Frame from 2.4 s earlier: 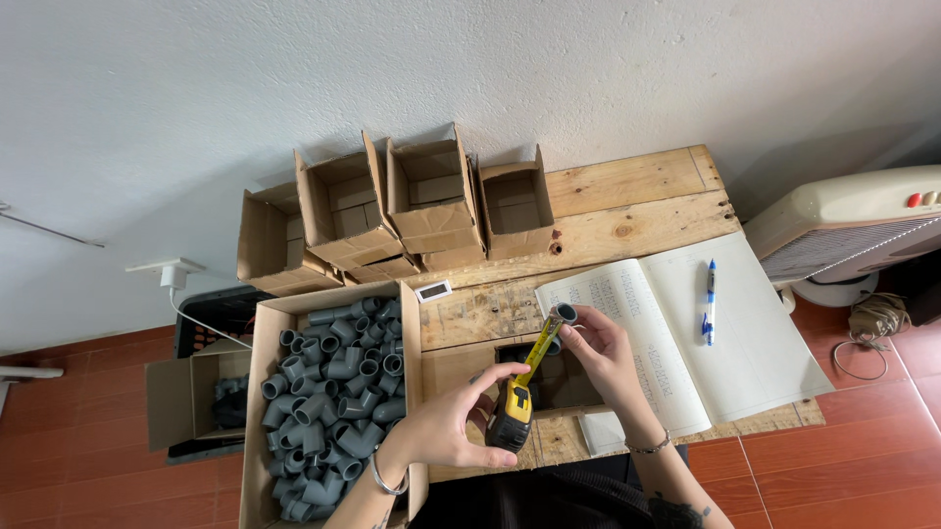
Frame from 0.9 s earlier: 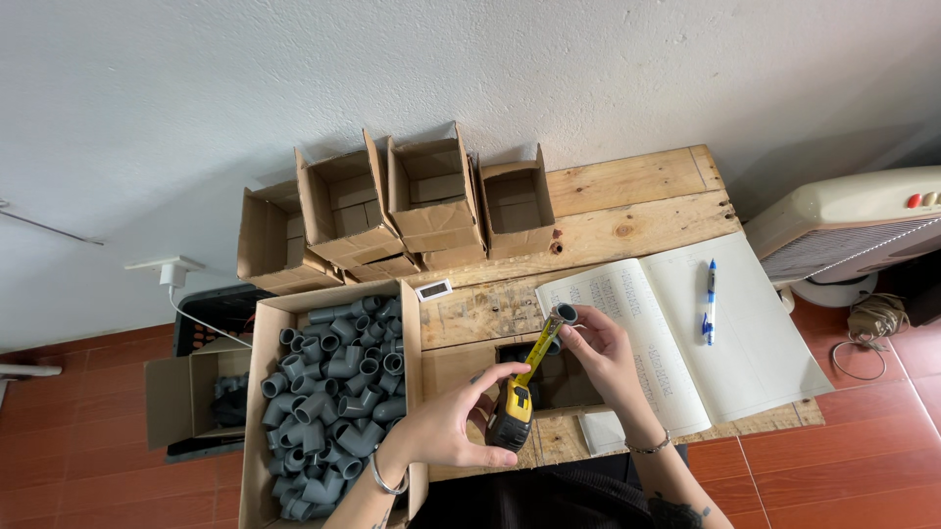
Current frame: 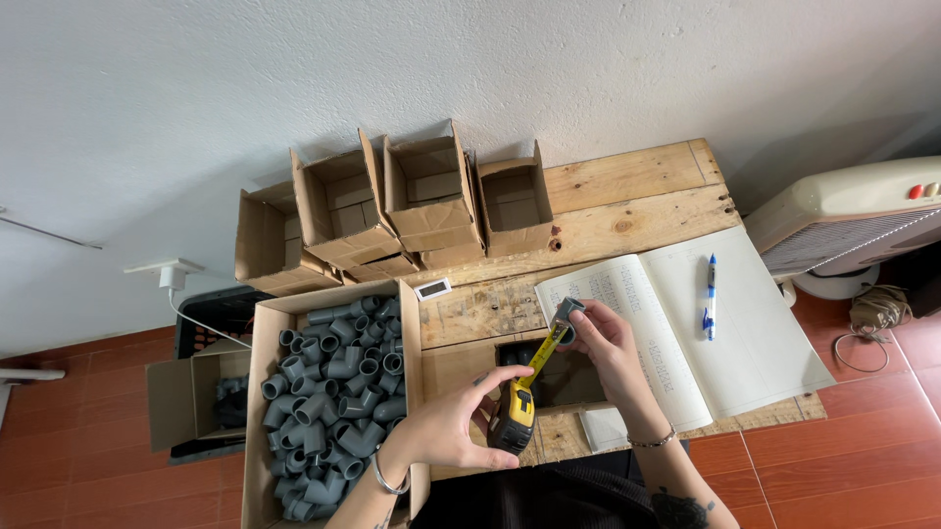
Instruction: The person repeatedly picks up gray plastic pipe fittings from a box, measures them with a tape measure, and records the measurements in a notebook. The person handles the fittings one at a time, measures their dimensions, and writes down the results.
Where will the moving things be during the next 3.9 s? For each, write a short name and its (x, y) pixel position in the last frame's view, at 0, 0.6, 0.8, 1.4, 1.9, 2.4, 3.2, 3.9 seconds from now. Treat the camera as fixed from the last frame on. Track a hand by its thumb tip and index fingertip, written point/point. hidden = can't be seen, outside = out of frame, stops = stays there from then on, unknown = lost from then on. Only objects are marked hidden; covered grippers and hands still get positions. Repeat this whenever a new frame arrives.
gray plastic elbow fitting: (568, 316) (567, 316) (567, 316) (572, 315) (555, 320) stops
right hand: (576, 314)/(562, 313) (576, 314)/(562, 316) (576, 314)/(562, 315) (579, 314)/(570, 318) (566, 326)/(553, 294) (563, 329)/(551, 301) stops

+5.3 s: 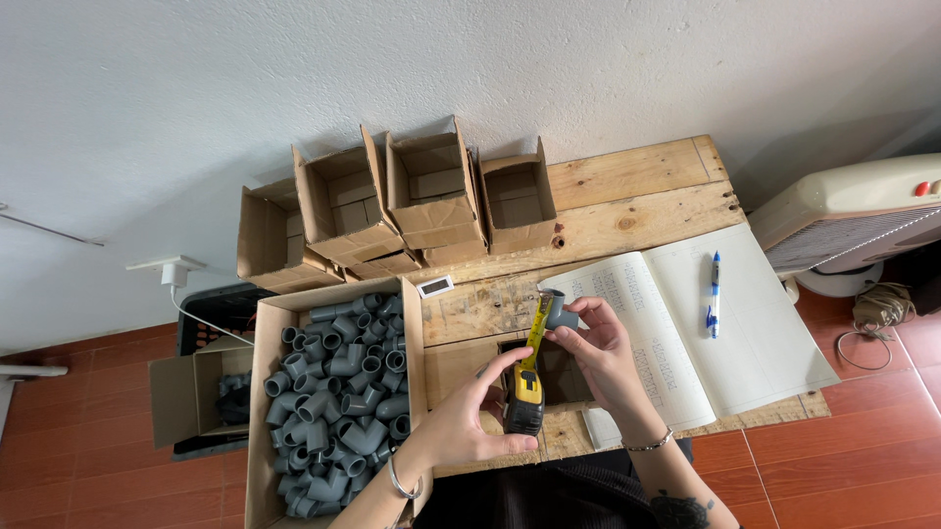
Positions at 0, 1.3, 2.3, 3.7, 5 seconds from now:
right hand: (560, 330)/(571, 316) (583, 315)/(565, 304) (586, 310)/(559, 305) (575, 320)/(567, 319) (569, 327)/(562, 312)

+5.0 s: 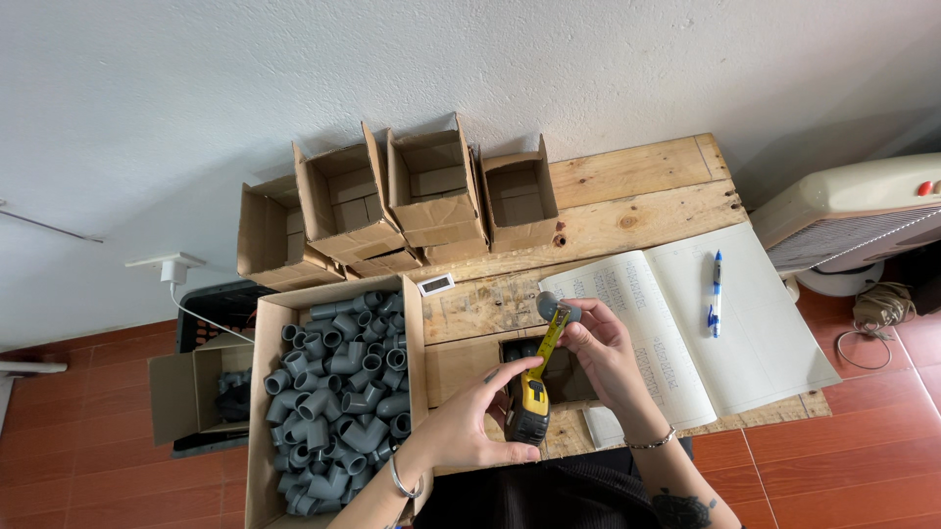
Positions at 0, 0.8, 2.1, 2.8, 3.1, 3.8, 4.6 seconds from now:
gray plastic elbow fitting: (554, 309) (559, 308) (558, 381) stops
yellow and black tape measure: (528, 410) (502, 373) hidden hidden hidden hidden hidden
blue and white pen: (716, 294) (716, 294) (716, 294) (716, 294) (716, 294) (749, 265) (760, 257)
left hand: (538, 457)/(542, 360) (517, 420)/(503, 327) (533, 402)/(523, 334) stops
right hand: (571, 326)/(563, 311) (583, 319)/(566, 300) (554, 374)/(550, 368) (569, 362)/(552, 344) (702, 275)/(705, 247) (732, 252)/(732, 239) (724, 252)/(719, 256)

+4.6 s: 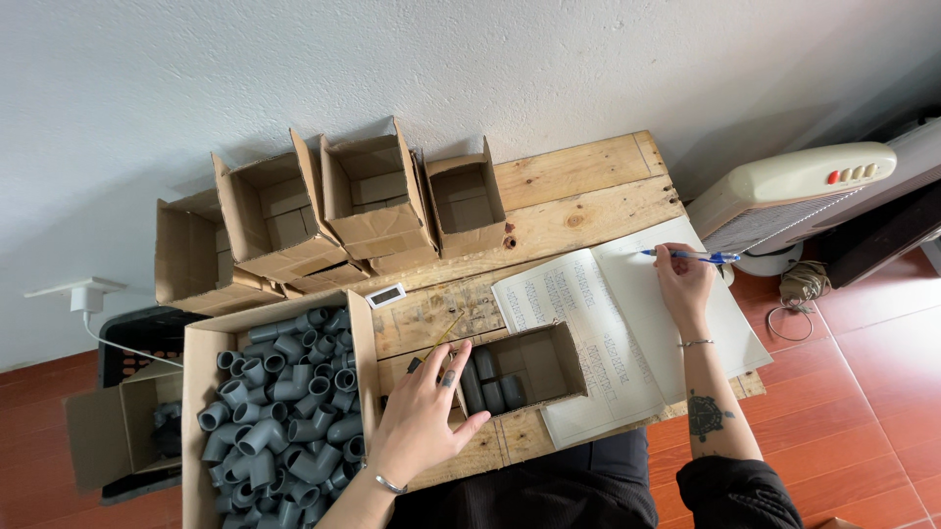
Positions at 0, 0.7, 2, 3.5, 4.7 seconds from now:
yellow and black tape measure: hidden hidden (422, 390) (424, 361) (459, 399)
blue and white pen: (691, 256) (654, 278) stops
left hand: (487, 413)/(468, 341) (488, 413)/(468, 341) (310, 379)/(303, 376) (445, 377)/(425, 322) (470, 430)/(469, 358)
right hand: (662, 246)/(658, 250) (681, 274)/(654, 251) (561, 309)/(542, 311) (499, 328)/(506, 296) (499, 324)/(502, 298)

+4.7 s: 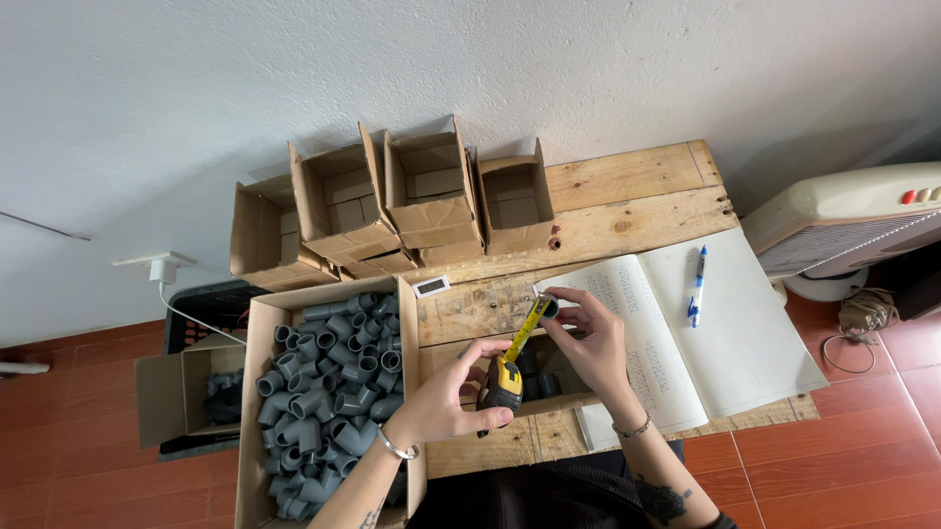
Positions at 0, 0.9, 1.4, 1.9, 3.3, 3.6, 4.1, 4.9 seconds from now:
right hand: (543, 319)/(547, 294) (544, 315)/(548, 297) (551, 311)/(549, 300) (551, 311)/(549, 299) (567, 301)/(563, 292) (567, 302)/(562, 291) (567, 302)/(562, 290) (561, 306)/(576, 299)

